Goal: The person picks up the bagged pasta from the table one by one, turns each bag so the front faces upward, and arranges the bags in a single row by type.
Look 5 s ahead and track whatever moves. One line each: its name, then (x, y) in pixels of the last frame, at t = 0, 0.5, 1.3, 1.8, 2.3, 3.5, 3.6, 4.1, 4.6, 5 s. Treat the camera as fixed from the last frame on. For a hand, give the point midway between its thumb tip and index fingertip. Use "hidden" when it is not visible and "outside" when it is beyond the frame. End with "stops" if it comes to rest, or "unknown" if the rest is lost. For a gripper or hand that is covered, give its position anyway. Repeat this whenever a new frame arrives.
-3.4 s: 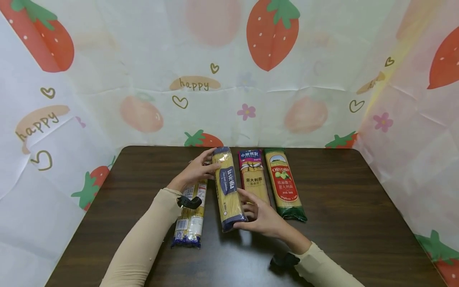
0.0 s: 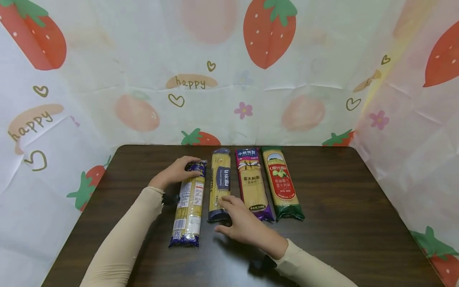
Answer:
yellow spaghetti bag with blue ends: (189, 203) (189, 203) (189, 203) (189, 204) (189, 204) (200, 198) (202, 198) (208, 196) (211, 192) (211, 189)
right hand: (214, 209) (201, 212) (191, 219) (190, 221) (191, 219) (206, 208) (209, 207) (218, 206) (221, 202) (222, 200)

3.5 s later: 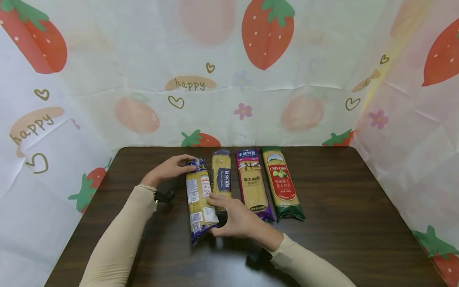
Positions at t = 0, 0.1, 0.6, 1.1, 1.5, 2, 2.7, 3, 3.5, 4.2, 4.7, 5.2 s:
yellow spaghetti bag with blue ends: (200, 199) (202, 198) (208, 197) (211, 193) (211, 190) (212, 185) (216, 177) (215, 175) (216, 174) (216, 173) (212, 176) (210, 180)
left hand: (196, 162) (196, 160) (195, 161) (198, 161) (198, 160) (197, 159) (193, 157) (194, 154) (193, 153) (190, 150) stops
right hand: (206, 209) (209, 208) (218, 207) (222, 203) (222, 201) (223, 194) (227, 183) (228, 182) (229, 180) (228, 184) (225, 187) (221, 190)

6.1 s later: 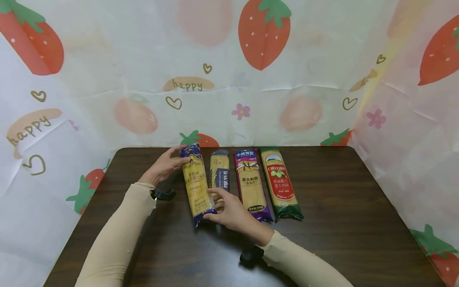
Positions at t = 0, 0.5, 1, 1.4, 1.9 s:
right hand: (204, 199) (195, 200) (193, 201) stops

